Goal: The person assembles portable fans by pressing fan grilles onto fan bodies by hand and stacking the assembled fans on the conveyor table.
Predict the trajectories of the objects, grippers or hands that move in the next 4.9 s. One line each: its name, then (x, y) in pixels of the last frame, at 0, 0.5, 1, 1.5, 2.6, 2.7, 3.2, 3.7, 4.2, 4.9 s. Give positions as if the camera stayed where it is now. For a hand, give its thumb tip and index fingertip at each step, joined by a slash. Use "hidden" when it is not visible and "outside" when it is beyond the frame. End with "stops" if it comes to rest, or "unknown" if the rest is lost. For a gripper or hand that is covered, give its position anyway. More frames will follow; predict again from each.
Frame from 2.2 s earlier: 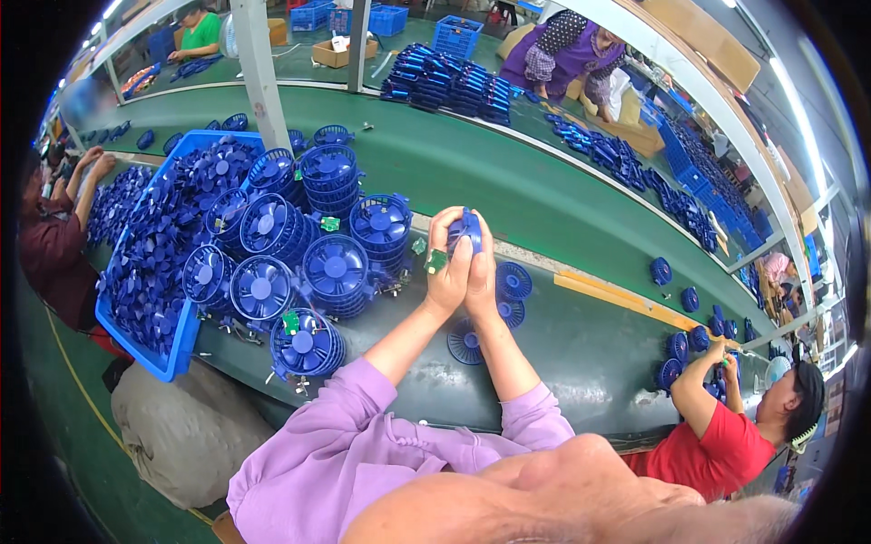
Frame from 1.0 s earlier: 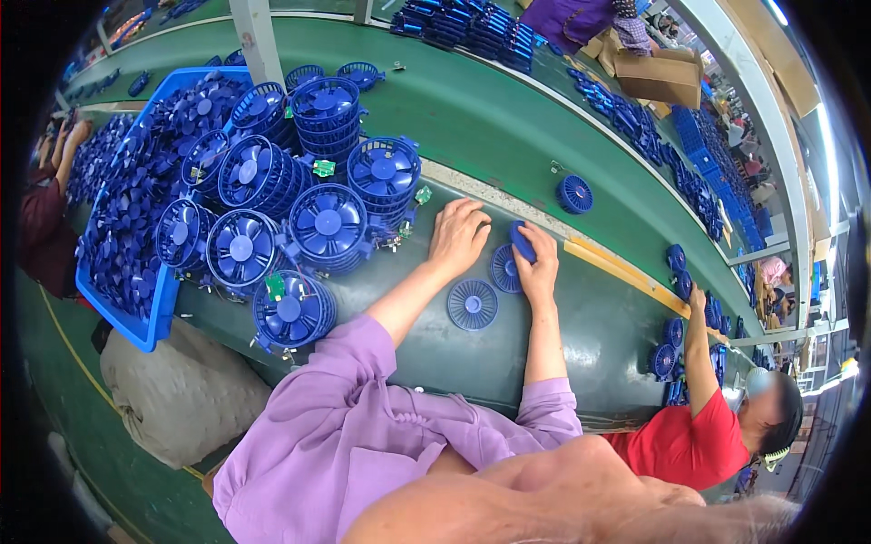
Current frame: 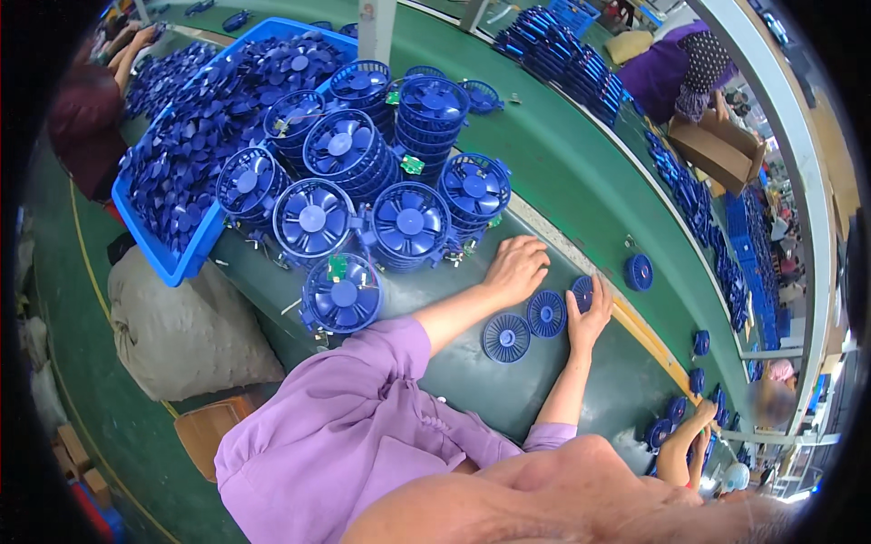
round blue fan grille: (582, 294) (545, 148) (496, 104) (526, 143) (555, 241) (550, 244) (544, 238) (590, 232) stops
round blue fan grille: (546, 314) (546, 314) (546, 314) (546, 314) (546, 314) (546, 314) (546, 314) (546, 314) (556, 303) (551, 159)
blue fan body with circuit board: (479, 97) (479, 97) (492, 106) (522, 144) (544, 238) (540, 241) (540, 235) (588, 233) stops
blue fan body with circuit board: (425, 75) (425, 75) (425, 75) (425, 75) (425, 75) (425, 75) (425, 75) (425, 75) (425, 75) (525, 154)
left hand: (542, 272)/(542, 263) (543, 273)/(546, 264) (543, 275)/(541, 249) (543, 278)/(548, 266) (543, 230)/(551, 218) (538, 223)/(552, 221) (537, 224)/(547, 230) (542, 233)/(546, 225) stops
right hand: (567, 294)/(593, 277) (532, 152)/(553, 131) (483, 117)/(506, 94) (517, 157)/(533, 132) (549, 255)/(569, 227) (542, 258)/(564, 228) (534, 262)/(557, 230) (597, 251)/(626, 236) (544, 320)/(561, 289) (549, 149)/(562, 137)

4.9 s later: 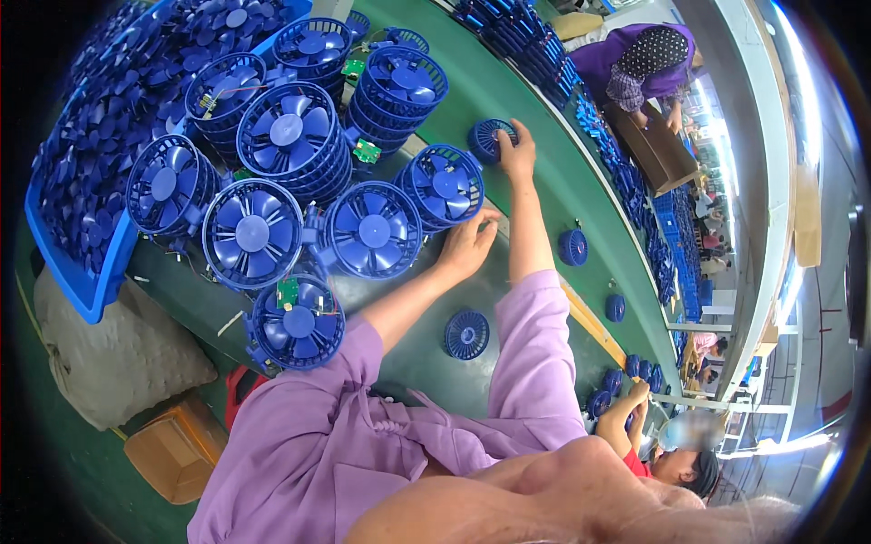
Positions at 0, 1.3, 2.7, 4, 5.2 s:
round blue fan grille: (495, 140) (528, 263) (562, 287) (578, 285) (619, 282)
blue fan body with circuit board: (486, 143) (538, 273) (577, 296) (584, 287) (618, 282)
left hand: (490, 225)/(492, 214) (470, 218)/(486, 217) (492, 242)/(491, 212) (471, 213)/(474, 198) (490, 233)/(489, 205)
right hand: (495, 129)/(508, 117) (477, 251)/(501, 215) (510, 240)/(487, 215) (480, 241)/(494, 214) (420, 368)/(450, 321)

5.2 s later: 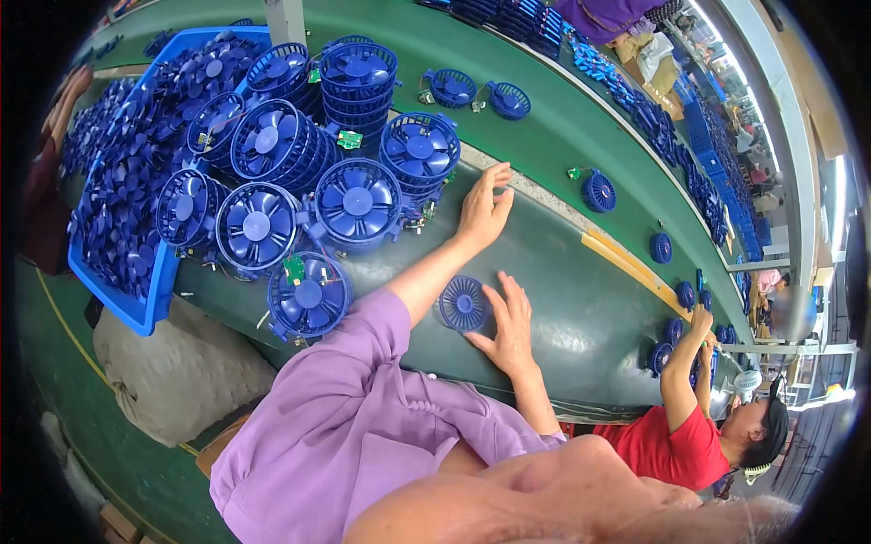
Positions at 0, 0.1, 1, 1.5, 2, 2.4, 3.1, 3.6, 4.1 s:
round blue fan grille: (463, 303) (461, 304) (560, 128) (550, 125) (551, 124) (560, 130) (507, 184) (516, 198) (521, 191)
blue fan body with circuit board: (509, 101) (509, 101) (509, 101) (509, 101) (541, 116) (556, 125) (488, 208) (513, 222) (528, 204)
left hand: (510, 192)/(504, 165) (507, 187)/(500, 162) (504, 183)/(503, 170) (506, 187)/(510, 180) (502, 190)/(506, 182) (501, 190)/(506, 184) (501, 178)/(501, 161) (518, 197)/(511, 167) (510, 188)/(507, 171)
right hand: (463, 338)/(484, 286) (459, 333)/(472, 283) (581, 118)/(576, 118) (561, 118)/(564, 114) (555, 118)/(563, 113) (546, 136)/(567, 118) (503, 195)/(515, 168) (531, 193)/(502, 177) (519, 191)/(508, 172)

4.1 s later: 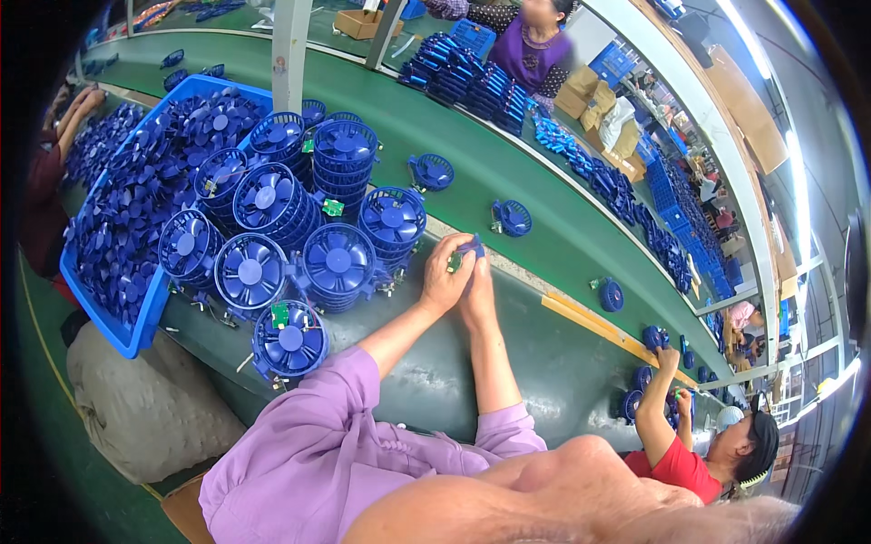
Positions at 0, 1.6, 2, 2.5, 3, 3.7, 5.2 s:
round blue fan grille: (474, 250) (560, 244) stops
blue fan body with circuit board: (470, 250) (560, 244) stops
blue fan body with circuit board: (512, 218) (462, 181) (404, 127) (406, 144) (445, 251) (441, 262) (441, 262)
blue fan body with circuit board: (431, 171) (431, 171) (431, 171) (397, 152) (437, 260) (436, 272) (436, 272)
blue fan body with circuit board: (297, 110) (297, 110) hidden hidden hidden (387, 150) (450, 247)
left hand: (469, 253)/(466, 238) (471, 267)/(474, 255) (468, 270)/(471, 256) (469, 273)/(472, 261) (492, 328)/(499, 324) (500, 319)/(505, 312) (487, 318)/(492, 315)
right hand: (478, 256)/(468, 240) (453, 193)/(470, 168) (392, 146)/(408, 113) (396, 167)/(410, 130) (451, 280)/(440, 230) (383, 174)/(385, 140) (506, 317)/(521, 306)

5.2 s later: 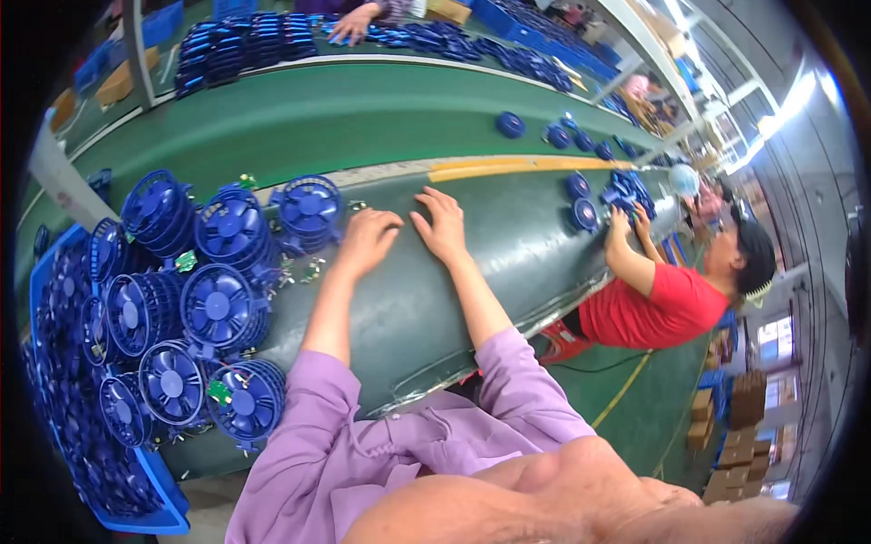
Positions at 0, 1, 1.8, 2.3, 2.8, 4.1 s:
left hand: (394, 231)/(397, 225) (385, 227)/(385, 213) (387, 225)/(384, 215) (384, 230)/(386, 222) (386, 247)/(395, 237) (381, 255)/(393, 252)

